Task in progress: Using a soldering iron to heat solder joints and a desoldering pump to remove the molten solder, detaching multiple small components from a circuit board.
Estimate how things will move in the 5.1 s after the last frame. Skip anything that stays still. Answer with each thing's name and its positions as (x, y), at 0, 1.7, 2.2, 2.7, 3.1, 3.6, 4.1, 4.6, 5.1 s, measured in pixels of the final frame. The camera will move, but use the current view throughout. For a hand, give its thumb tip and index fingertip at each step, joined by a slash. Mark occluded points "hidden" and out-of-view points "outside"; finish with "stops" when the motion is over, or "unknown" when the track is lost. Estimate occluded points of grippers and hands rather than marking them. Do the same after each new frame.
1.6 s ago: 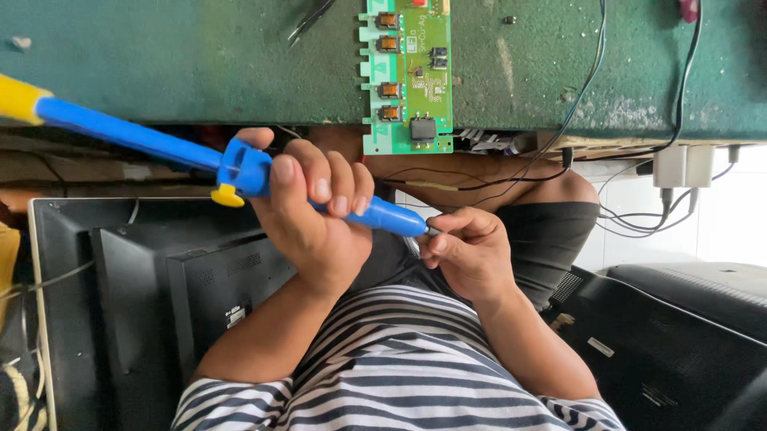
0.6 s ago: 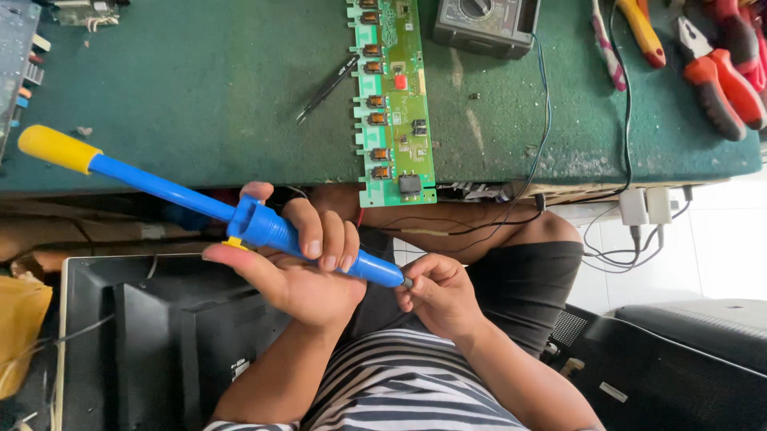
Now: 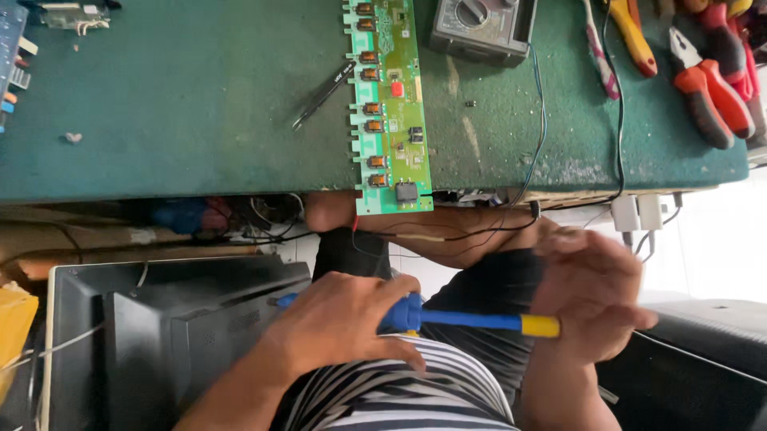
blue and yellow desoldering pump: (398, 314) (238, 66) (245, 73) stops
orange-handled soldering iron: hidden hidden hidden (673, 304) (565, 254) (525, 221) stops
left hand: (425, 368)/(408, 295) (244, 66)/(245, 40) (416, 213)/(396, 142) (426, 213)/(420, 163) (417, 185)/(394, 148) (413, 172)/(388, 154) stops
right hand: (647, 323)/(596, 241) outside unknown

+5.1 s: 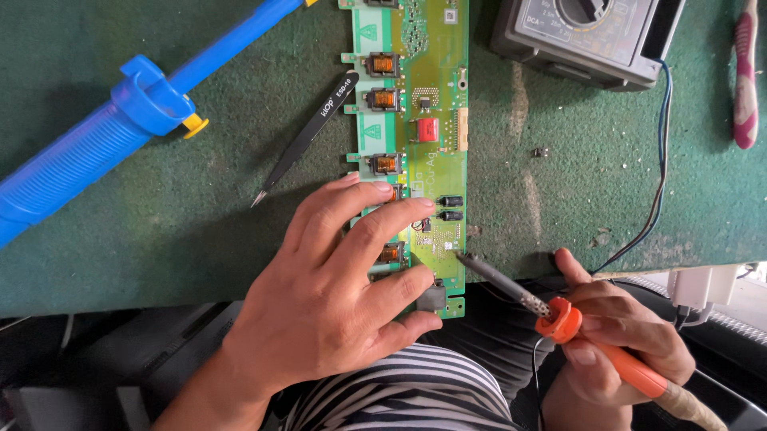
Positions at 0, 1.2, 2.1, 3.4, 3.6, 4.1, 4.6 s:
orange-handled soldering iron: (585, 340) (583, 333) (607, 341) (590, 336) (590, 335) (599, 335) (581, 327)
left hand: (445, 301)/(412, 276) (449, 305)/(412, 279) (451, 308)/(414, 279) (450, 307)/(413, 279) (450, 307)/(413, 278) (453, 323)/(410, 281) (409, 239)/(402, 224)
right hand: (580, 343)/(591, 331) (575, 344)/(580, 324) (603, 343)/(605, 333) (582, 336)/(591, 326) (582, 335)/(589, 326) (595, 339)/(599, 329) (575, 329)/(585, 317)

